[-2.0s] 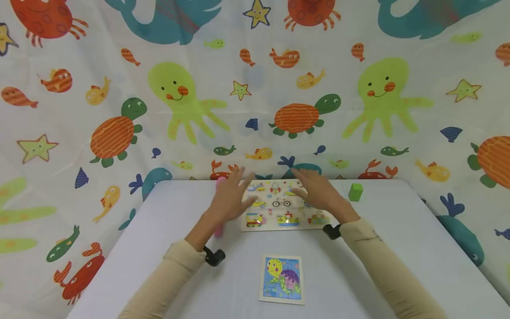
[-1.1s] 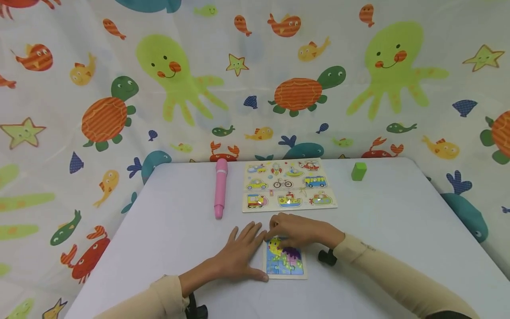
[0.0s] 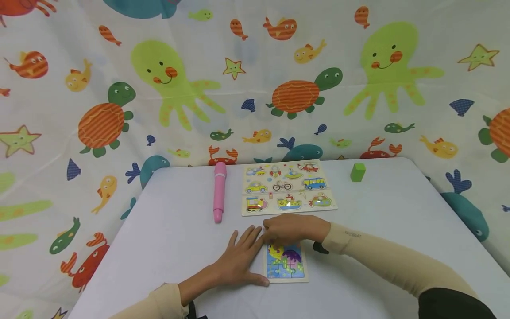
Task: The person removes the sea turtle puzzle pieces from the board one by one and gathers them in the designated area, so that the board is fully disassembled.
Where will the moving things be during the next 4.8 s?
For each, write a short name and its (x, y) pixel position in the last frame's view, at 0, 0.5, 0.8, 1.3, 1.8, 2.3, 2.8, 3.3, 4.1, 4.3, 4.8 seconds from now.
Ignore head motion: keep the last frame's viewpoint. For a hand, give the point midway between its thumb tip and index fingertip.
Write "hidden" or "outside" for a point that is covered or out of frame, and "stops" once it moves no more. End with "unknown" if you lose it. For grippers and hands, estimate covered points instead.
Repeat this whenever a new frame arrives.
blue and yellow turtle-head corner puzzle piece: (273, 248) (273, 248) (273, 248) (273, 248) (273, 248) (272, 244) (272, 242) (273, 241) (305, 223) (306, 224) hidden
left hand: (263, 258) (265, 258) (264, 258) (265, 259) (264, 258) (264, 246) (264, 246) unknown
right hand: (263, 250) (264, 249) (263, 249) (261, 248) (265, 248) (265, 245) (266, 244) (269, 245) (301, 222) (301, 222) (295, 225)

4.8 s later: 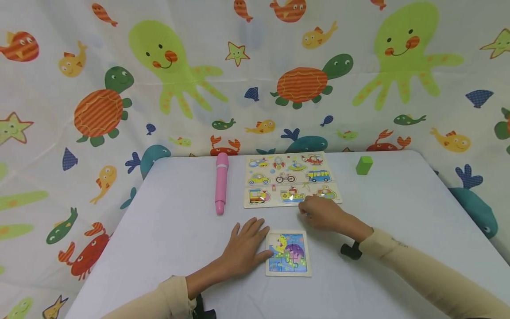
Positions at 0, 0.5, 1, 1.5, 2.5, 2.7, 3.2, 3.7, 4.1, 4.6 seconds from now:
blue and yellow edge puzzle piece: (287, 239) (287, 239) (284, 237) (283, 237) (327, 218) stops
right hand: (298, 220) (279, 243) (278, 243) (277, 239) (322, 215) (314, 216) (288, 243) stops

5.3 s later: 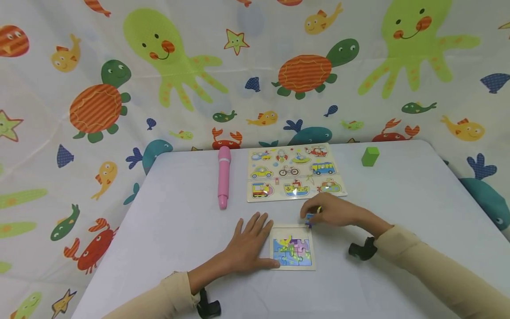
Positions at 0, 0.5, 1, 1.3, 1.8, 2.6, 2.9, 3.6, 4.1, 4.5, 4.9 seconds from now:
blue corner puzzle piece with purple tab: (310, 219) (351, 212) stops
blue puzzle piece with yellow flipper: (279, 246) (279, 246) (279, 246) (279, 246) (278, 246) (291, 227) (319, 223) (317, 227) hidden hidden hidden
right hand: (304, 222) (344, 209) (331, 210) (287, 236) (275, 246) (292, 230) (317, 225) (311, 228) (286, 247) stops

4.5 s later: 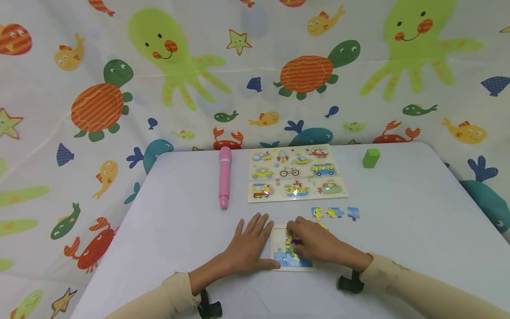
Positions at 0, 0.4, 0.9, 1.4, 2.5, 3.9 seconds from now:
green, yellow and purple center puzzle piece: (291, 245) (293, 242) (315, 227) (338, 228) hidden (338, 227)
right hand: (287, 245) (288, 246) (314, 226) (335, 227) (310, 233) (299, 247)

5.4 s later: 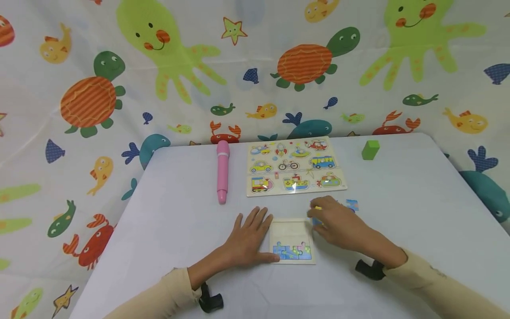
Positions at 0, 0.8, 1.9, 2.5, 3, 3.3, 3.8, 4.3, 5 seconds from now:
plain blue corner puzzle piece: (280, 253) (273, 254) (301, 229) (320, 238) stops
blue puzzle piece with green spot: (292, 254) (292, 254) (292, 254) (292, 254) (292, 254) (292, 254) (280, 254) (283, 253) (327, 235)
right hand: (307, 226) (270, 252) (299, 227) (319, 233) (315, 235) (294, 240) (277, 255) (278, 253) (321, 234)

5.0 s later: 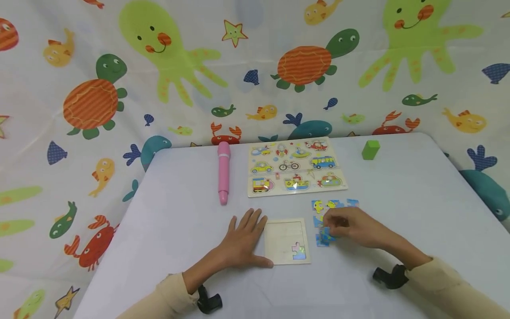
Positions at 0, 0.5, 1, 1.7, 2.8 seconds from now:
blue puzzle piece with green spot: (328, 234) (342, 243) stops
right hand: (322, 234) (335, 243) (330, 237) (294, 251) unknown

